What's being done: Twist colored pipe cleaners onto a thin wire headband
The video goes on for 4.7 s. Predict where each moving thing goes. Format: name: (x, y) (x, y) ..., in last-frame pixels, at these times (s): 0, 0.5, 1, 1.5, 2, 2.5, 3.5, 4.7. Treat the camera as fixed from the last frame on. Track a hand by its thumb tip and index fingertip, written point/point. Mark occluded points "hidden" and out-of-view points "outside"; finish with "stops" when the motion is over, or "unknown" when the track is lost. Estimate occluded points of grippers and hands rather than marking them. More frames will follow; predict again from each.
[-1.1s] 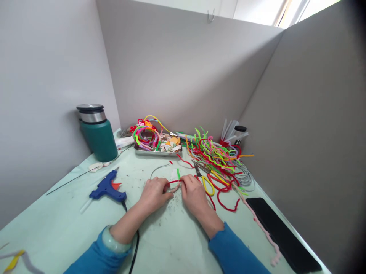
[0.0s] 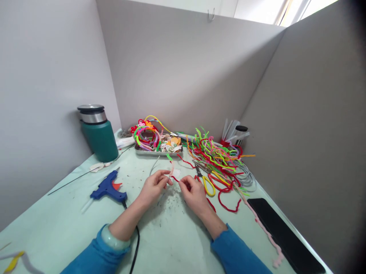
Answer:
thin wire headband with green and pink wrapping: (171, 161) (171, 162) (172, 162) (180, 165) (188, 174) (182, 172) (177, 175) (179, 167)
red pipe cleaner: (179, 181) (179, 181) (177, 182) (176, 182) (177, 186) (179, 170) (175, 174) (159, 163)
left hand: (171, 177)/(172, 174) (172, 177)/(173, 176) (173, 178)/(173, 178) (172, 178)/(173, 181) (175, 183)/(177, 187) (170, 179)/(173, 177) (172, 186)/(174, 183) (174, 179)/(172, 184)
right hand: (182, 182)/(181, 186) (182, 182)/(181, 186) (181, 183)/(180, 187) (180, 184)/(178, 187) (179, 183)/(177, 186) (190, 176)/(187, 173) (177, 186)/(174, 187) (176, 182)/(175, 185)

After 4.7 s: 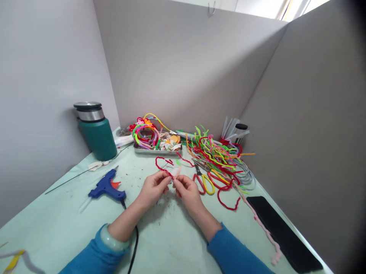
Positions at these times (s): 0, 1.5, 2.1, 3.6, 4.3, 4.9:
thin wire headband with green and pink wrapping: (178, 165) (177, 172) (175, 167) (173, 161) (191, 171) (183, 164)
red pipe cleaner: (158, 161) (161, 164) (162, 155) (192, 176) (182, 177) (177, 174)
left hand: (173, 178)/(171, 183) (170, 187)/(174, 187) (170, 183)/(173, 186) (167, 175)/(169, 177) (174, 184)/(176, 186) (172, 182)/(172, 183)
right hand: (175, 180)/(174, 184) (175, 183)/(173, 184) (177, 181)/(176, 182) (180, 176)/(179, 178) (186, 172)/(184, 173) (185, 174)/(183, 179)

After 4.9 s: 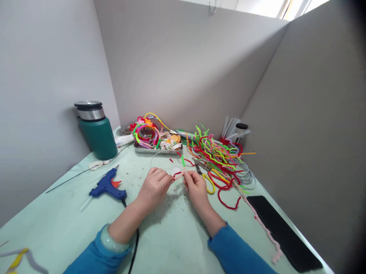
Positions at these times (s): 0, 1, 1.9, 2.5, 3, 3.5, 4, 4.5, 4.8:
thin wire headband with green and pink wrapping: (184, 164) (180, 191) (172, 169) (173, 169) (172, 166) (169, 163) (169, 161) (176, 166) (179, 167)
red pipe cleaner: (178, 174) (178, 190) (178, 173) (180, 169) (181, 167) (183, 183) (186, 176) (182, 201) (181, 206)
left hand: (172, 181)/(172, 183) (179, 192)/(175, 196) (170, 183)/(170, 186) (171, 187)/(172, 189) (170, 181)/(170, 187) (168, 180)/(170, 183) (168, 178)/(169, 184) (171, 183)/(171, 188) (173, 186)/(171, 195)
right hand: (186, 174)/(184, 179) (181, 186)/(180, 189) (176, 186)/(174, 187) (176, 185)/(174, 186) (177, 184)/(174, 182) (185, 179)/(184, 178) (174, 189)/(171, 190) (181, 175)/(178, 179) (180, 177)/(181, 181)

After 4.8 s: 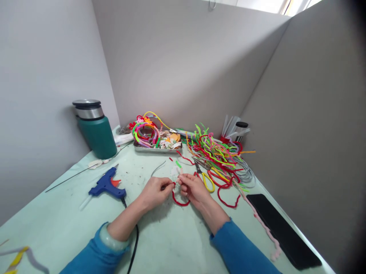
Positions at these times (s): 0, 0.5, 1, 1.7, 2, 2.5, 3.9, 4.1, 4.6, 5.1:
thin wire headband with green and pink wrapping: (179, 166) (179, 166) (179, 165) (178, 166) (174, 162) (173, 161) (183, 166) (181, 165) (180, 170) (177, 168)
red pipe cleaner: (181, 205) (180, 206) (179, 205) (179, 203) (182, 176) (180, 192) (178, 179) (177, 169) (162, 166) (173, 171)
left hand: (172, 185)/(171, 193) (173, 183)/(170, 193) (173, 184)/(171, 192) (174, 180)/(172, 190) (171, 177)/(171, 183) (169, 175)/(168, 182) (179, 187)/(180, 184) (178, 185)/(177, 182) (173, 187)/(175, 191) (173, 183)/(176, 186)
right hand: (180, 176)/(181, 179) (178, 178)/(179, 182) (179, 176)/(180, 180) (179, 174)/(177, 181) (170, 186)/(172, 189) (176, 181)/(176, 187) (179, 176)/(178, 176) (185, 174)/(181, 176) (177, 180)/(174, 185) (178, 179)/(174, 183)

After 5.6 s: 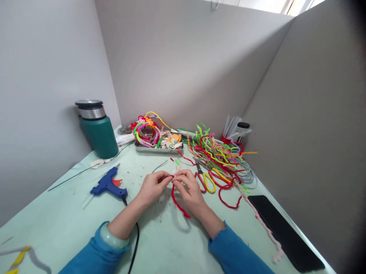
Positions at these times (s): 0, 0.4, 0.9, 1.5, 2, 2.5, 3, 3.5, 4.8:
thin wire headband with green and pink wrapping: (178, 164) (179, 165) (183, 166) (185, 168) (185, 170) (185, 174) (183, 163) (183, 166) (180, 166)
red pipe cleaner: (176, 203) (164, 215) (168, 212) (169, 201) (172, 202) (169, 195) (169, 166) (165, 162) (159, 165)
left hand: (172, 178)/(173, 181) (170, 179)/(172, 178) (171, 179)/(175, 179) (170, 177)/(173, 176) (172, 180)/(175, 178) (171, 179)/(176, 176) (173, 183)/(178, 175) (171, 179)/(174, 179) (170, 182)/(178, 178)
right hand: (177, 182)/(173, 182) (172, 186)/(174, 194) (173, 188)/(173, 195) (175, 182)/(176, 188) (183, 174)/(179, 178) (176, 182)/(172, 182) (181, 175)/(176, 182) stops

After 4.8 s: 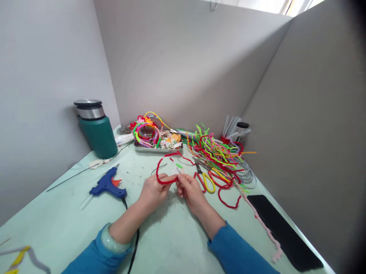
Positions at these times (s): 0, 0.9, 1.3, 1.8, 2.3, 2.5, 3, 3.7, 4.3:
red pipe cleaner: (158, 165) (179, 192) (175, 210) (174, 213) (172, 209) (171, 209) (162, 170) (163, 162) (157, 172)
left hand: (170, 182)/(178, 178) (171, 182)/(177, 178) (172, 180)/(174, 180) (172, 180)/(174, 180) (169, 181)/(173, 178) (169, 182)/(174, 181) (171, 183)/(176, 176) (173, 177)/(171, 171) (173, 178)/(173, 180)
right hand: (180, 175)/(178, 182) (175, 181)/(176, 186) (175, 180)/(174, 185) (173, 181)/(174, 186) (177, 178)/(179, 178) (179, 176)/(178, 182) (180, 175)/(178, 182) (178, 178)/(177, 184) (180, 175)/(179, 182)

